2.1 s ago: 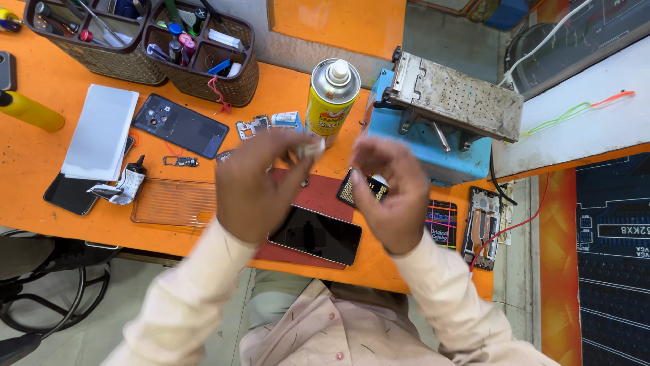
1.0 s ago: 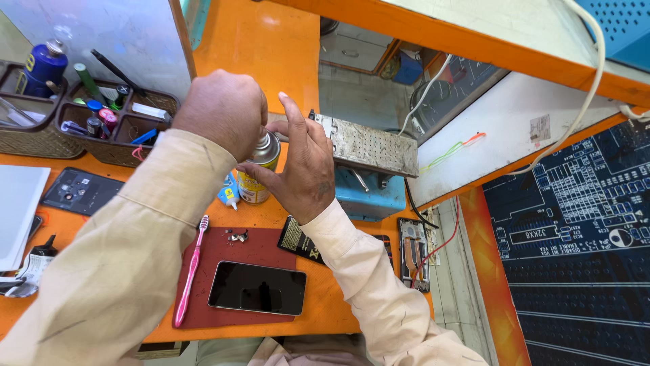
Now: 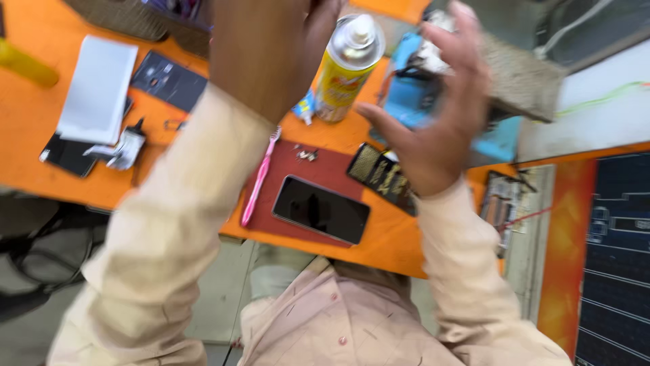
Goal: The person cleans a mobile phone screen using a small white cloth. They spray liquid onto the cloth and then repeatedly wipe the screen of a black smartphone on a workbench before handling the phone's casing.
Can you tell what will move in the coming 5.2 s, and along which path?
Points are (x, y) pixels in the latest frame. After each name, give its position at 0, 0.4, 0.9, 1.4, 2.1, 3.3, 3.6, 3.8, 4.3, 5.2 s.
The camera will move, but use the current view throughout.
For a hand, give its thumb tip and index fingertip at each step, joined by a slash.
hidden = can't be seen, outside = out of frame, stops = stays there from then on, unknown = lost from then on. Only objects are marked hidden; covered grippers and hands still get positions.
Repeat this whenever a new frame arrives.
small white cloth: hidden (292, 177) (282, 206) (278, 215) (316, 239) (277, 224) (283, 227) (313, 235) (297, 230) (322, 236)
left hand: (338, 25)/(323, 24) (284, 186)/(290, 174) (273, 223)/(283, 208) (277, 223)/(276, 215) (310, 257)/(311, 240) (282, 249)/(284, 228) (282, 250)/(286, 231) (305, 255)/(307, 235) (295, 258)/(295, 234) (323, 261)/(323, 237)
right hand: (363, 109)/(437, 47) (370, 250)/(400, 195) (356, 258)/(378, 202) (353, 255)/(375, 201) (373, 244)/(378, 195) (354, 249)/(372, 197) stops

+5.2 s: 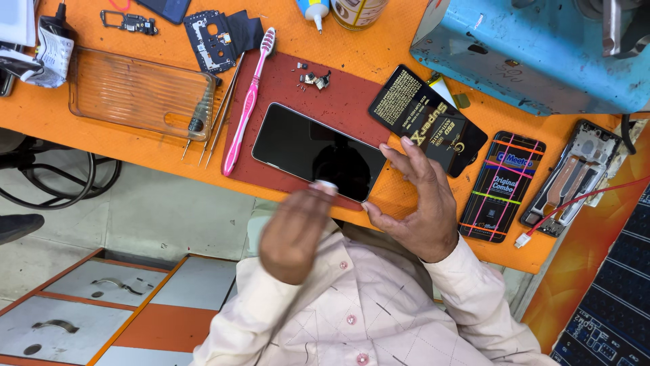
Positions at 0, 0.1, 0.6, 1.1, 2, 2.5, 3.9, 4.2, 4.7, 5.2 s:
small white cloth: (325, 187) (330, 187) (347, 190) (364, 194) (370, 191) (368, 197) (377, 174) (378, 176) (383, 148) (374, 142)
left hand: (324, 218)/(327, 189) (334, 231)/(332, 195) (354, 229)/(364, 199) (353, 223)/(365, 192) (367, 213)/(372, 189) (362, 218)/(369, 191) (373, 202)/(382, 168) (373, 201)/(383, 169) (374, 183)/(386, 148) (366, 174)/(376, 141)
right hand: (366, 201)/(406, 138) (367, 201)/(406, 138) (371, 202)/(407, 137) (371, 201)/(411, 132) (368, 205)/(410, 135) (370, 205)/(411, 136) (365, 206)/(418, 129) (365, 204)/(422, 127) (367, 206)/(425, 128) (368, 206)/(431, 129)

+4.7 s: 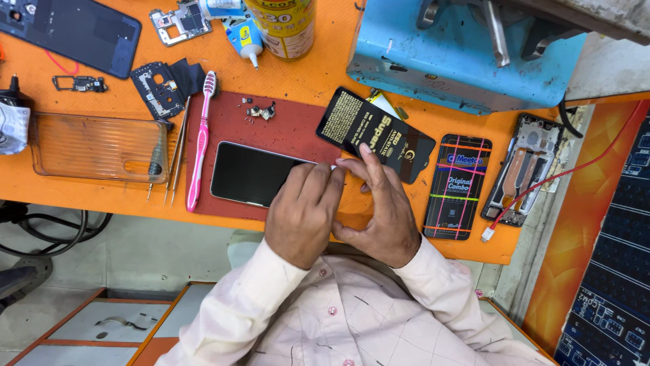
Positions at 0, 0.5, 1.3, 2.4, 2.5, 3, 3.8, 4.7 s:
small white cloth: (334, 168) (323, 164) (285, 153) (258, 147) (317, 162) (267, 153) (259, 149) (204, 151)
left hand: (331, 201)/(336, 167) (321, 194)/(324, 162) (287, 182)/(288, 156) (266, 181)/(268, 153) (301, 191)/(307, 167) (277, 195)/(277, 164) (262, 182)/(259, 154) (191, 164)/(194, 144)

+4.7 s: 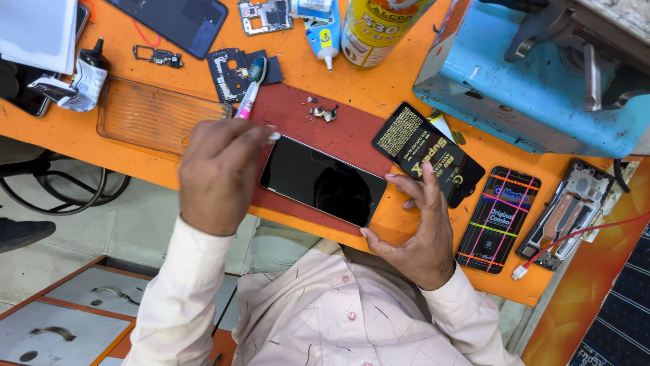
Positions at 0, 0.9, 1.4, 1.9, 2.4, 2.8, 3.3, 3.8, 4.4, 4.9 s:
small white cloth: (273, 136) (395, 294) (355, 210) hidden hidden hidden (287, 123) (329, 156) (308, 146) (302, 142)
left hand: (257, 146)/(267, 128) (380, 295)/(388, 284) (348, 221)/(358, 183) unknown
right hand: (366, 229)/(426, 165) (426, 287)/(438, 226) (461, 249)/(470, 206) (481, 199)/(505, 190) (537, 199)/(546, 198) (527, 198)/(535, 198) (484, 197)/(497, 189) (475, 193)/(489, 186) (455, 203)/(474, 194) (364, 229)/(400, 174)

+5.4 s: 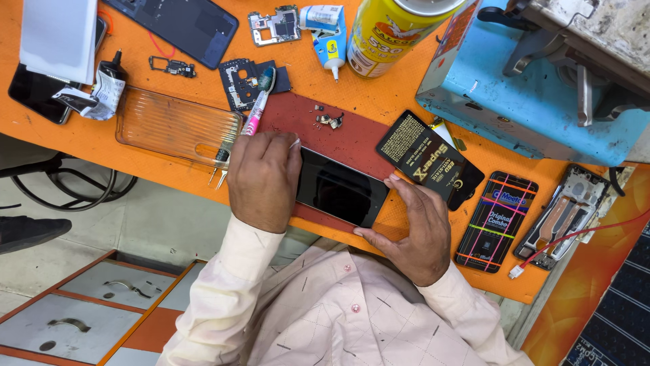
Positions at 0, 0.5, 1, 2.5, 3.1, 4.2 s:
small white cloth: (296, 143) (297, 144) hidden (381, 175) (248, 157) (258, 183)
left hand: (304, 149)/(303, 143) (304, 148)/(299, 139) (314, 153)/(312, 143) (370, 193)/(372, 173) (244, 163)/(242, 148) (262, 194)/(257, 185)
right hand: (359, 233)/(396, 177) (359, 232)/(397, 177) (358, 231)/(398, 175) (358, 232)/(419, 175) (355, 236)/(417, 177) (353, 232)/(400, 175)

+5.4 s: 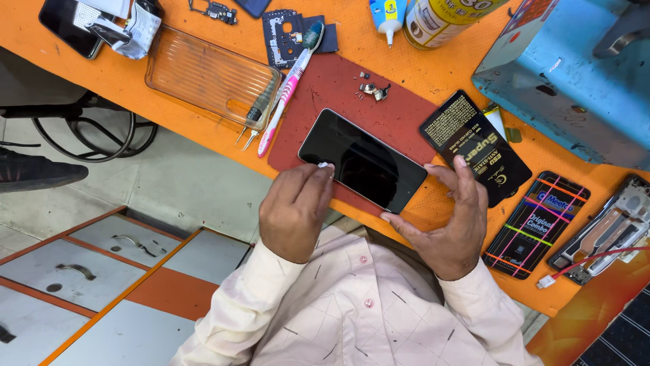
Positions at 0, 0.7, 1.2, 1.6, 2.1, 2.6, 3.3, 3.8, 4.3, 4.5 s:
small white cloth: (326, 166) (302, 142) (301, 146) (311, 135) (311, 133) (312, 128) (320, 125) (325, 113) hidden hidden
left hand: (321, 174)/(317, 164) (293, 159)/(300, 143) (289, 164)/(300, 146) (296, 156)/(306, 137) (295, 154)/(309, 135) (299, 147)/(311, 130) (306, 151)/(314, 129) (308, 138)/(318, 121) (318, 133)/(323, 115) (314, 144)/(320, 125)
right hand: (387, 217)/(459, 160) (390, 216)/(463, 161) (392, 218)/(467, 163) (393, 218)/(471, 163) (394, 219)/(470, 163) (393, 218)/(470, 162) (395, 217)/(472, 162) stops

